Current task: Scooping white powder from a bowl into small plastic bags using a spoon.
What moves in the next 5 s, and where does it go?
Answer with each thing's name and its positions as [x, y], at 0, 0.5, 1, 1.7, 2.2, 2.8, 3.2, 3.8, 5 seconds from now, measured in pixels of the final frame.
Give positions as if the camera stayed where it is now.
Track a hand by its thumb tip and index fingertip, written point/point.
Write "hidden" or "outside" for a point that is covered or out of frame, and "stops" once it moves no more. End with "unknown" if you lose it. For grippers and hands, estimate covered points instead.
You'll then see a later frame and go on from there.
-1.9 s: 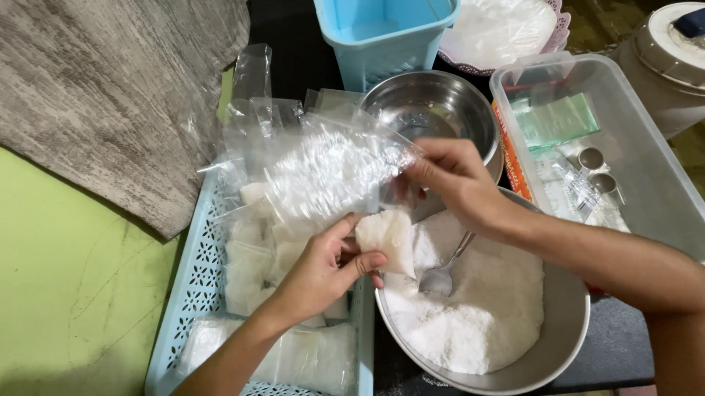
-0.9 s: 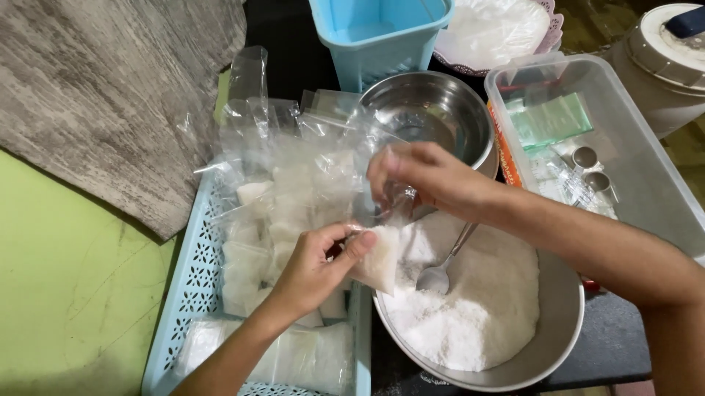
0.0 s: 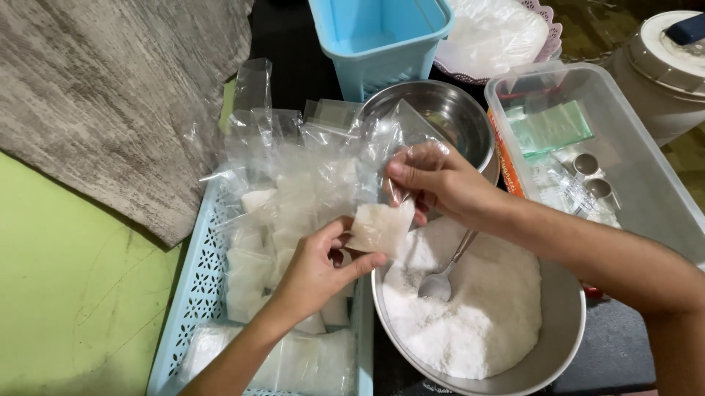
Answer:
small clear plastic bag of white powder: [384, 215] [389, 215] [386, 238] [379, 227] [373, 223] [370, 217] [374, 216] [235, 227] [241, 226]
left hand: [388, 259]/[373, 239] [377, 238]/[383, 245] [393, 272]/[381, 253] [397, 263]/[376, 236] [381, 251]/[370, 234] [384, 249]/[371, 255] [365, 233]/[359, 214] [131, 220]/[98, 186] [298, 287]/[307, 290]
right hand: [387, 170]/[387, 190] [388, 162]/[380, 186] [399, 142]/[383, 190] [375, 211]/[372, 221] [376, 207]/[375, 212] [386, 158]/[380, 169] [376, 196]/[374, 198] [238, 207]/[232, 215] [305, 336]/[299, 342]

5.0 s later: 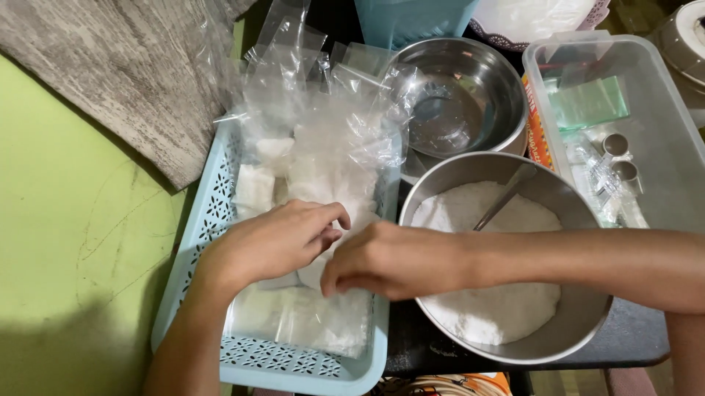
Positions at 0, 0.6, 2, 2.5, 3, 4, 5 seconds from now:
small clear plastic bag: hidden [383, 168] [438, 239] [393, 191] [389, 170] [406, 192] [414, 203]
left hand: [324, 240]/[330, 245] [383, 228]/[376, 210] [432, 251]/[418, 181] [341, 183]/[368, 177] [325, 186]/[347, 170] [388, 216]/[379, 210] [386, 223]/[395, 200]
right hand: [331, 290]/[325, 294] [414, 152]/[405, 144] [401, 222]/[419, 228] [415, 210]/[404, 196] [428, 126]/[422, 131] [442, 163]/[425, 165] [468, 184]/[418, 183]

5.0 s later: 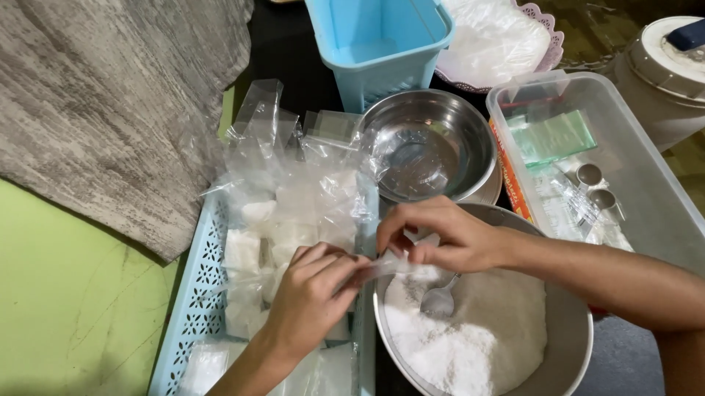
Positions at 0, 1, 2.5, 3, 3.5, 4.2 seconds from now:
small clear plastic bag: [381, 266] [366, 255] [377, 279] [381, 288] [379, 284] [369, 278]
metal spoon: [447, 289] [447, 289] [449, 295] [443, 287] [437, 288] [449, 272]
left hand: [363, 282]/[369, 259] [363, 269]/[355, 254] [360, 284]/[373, 263] [356, 282]/[372, 266] [357, 283]/[372, 265] [347, 278]/[365, 261]
right hand: [414, 259]/[380, 250] [379, 240]/[364, 245] [474, 267]/[480, 277] [474, 250]/[476, 267] [456, 273]/[453, 274] [475, 252]/[468, 255]

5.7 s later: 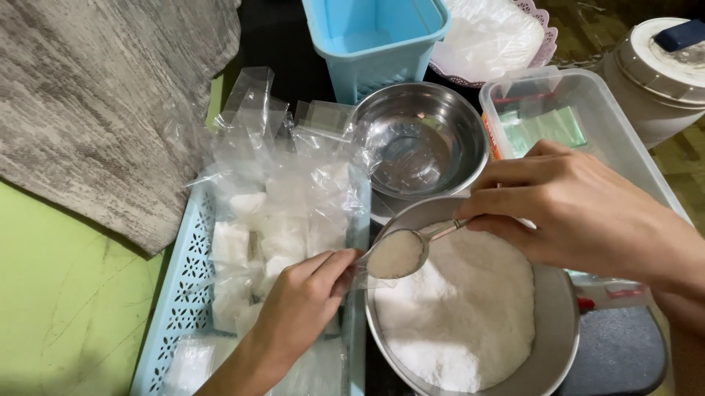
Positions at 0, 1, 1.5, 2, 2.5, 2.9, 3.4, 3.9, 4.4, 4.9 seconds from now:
small clear plastic bag: [361, 273] [345, 267] [351, 267] [353, 272] [358, 272] stops
metal spoon: [427, 238] [433, 279] [420, 282] [419, 283] [419, 285] [415, 244] [420, 283] [440, 262] [430, 234] [461, 219]
left hand: [347, 274]/[359, 254] [361, 281]/[367, 256] [366, 289]/[369, 261] [369, 291]/[371, 262] [365, 289]/[366, 251] [362, 292]/[371, 257] [362, 292]/[366, 252] [371, 293]/[367, 256] [378, 295]/[363, 278] [378, 298]/[375, 261]
right hand: [471, 223]/[459, 212] [467, 245]/[451, 259] [448, 255]/[433, 262] [442, 261]/[430, 264] [444, 260]/[438, 266] [441, 232]/[439, 234] [443, 268]/[443, 270] [463, 245]/[458, 242] [468, 220]/[449, 209] [546, 219]/[515, 207]

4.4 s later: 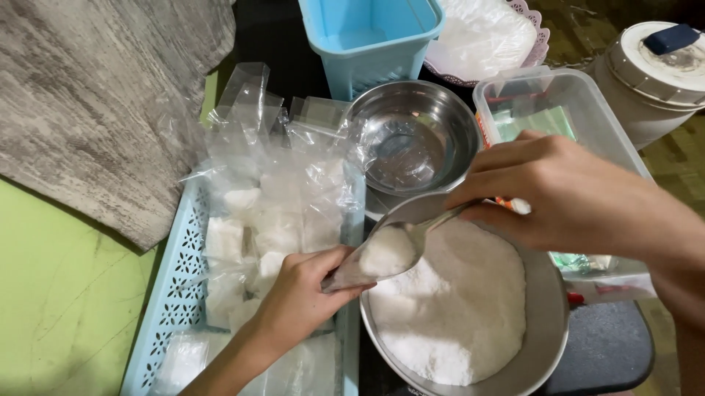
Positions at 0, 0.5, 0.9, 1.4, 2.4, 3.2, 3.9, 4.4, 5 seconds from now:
metal spoon: [423, 228] [453, 214] [427, 288] [419, 276] [382, 243] [416, 281] [445, 223] [380, 239] [428, 273]
left hand: [372, 290]/[357, 273] [371, 293]/[369, 256] [368, 295]/[360, 252] [369, 295]/[362, 258] [377, 296]/[358, 290] [376, 302]/[372, 254] [376, 299]/[370, 266] [380, 293]/[365, 291] [379, 297]/[377, 259]
right hand: [461, 214]/[442, 203] [538, 214]/[508, 201] [476, 266]/[441, 279] [452, 265]/[437, 266] [449, 232]/[429, 221] [450, 266]/[433, 269] [504, 203]/[475, 202] [444, 220]/[435, 218] [399, 234]/[400, 229]

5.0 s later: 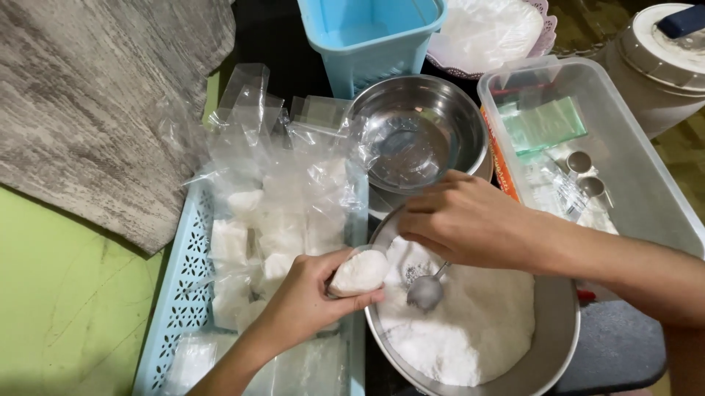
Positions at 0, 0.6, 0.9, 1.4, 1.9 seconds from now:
small clear plastic bag: [359, 272] [361, 271] [360, 271] [358, 278] [363, 254]
left hand: [383, 300]/[380, 262] [384, 304]/[380, 266] [379, 306]/[375, 261] [377, 292]/[384, 260] [367, 284]/[366, 260]
right hand: [403, 236]/[403, 230] [395, 279]/[390, 273] [398, 277]/[388, 269] [400, 282]/[391, 281] [421, 212]/[419, 223]

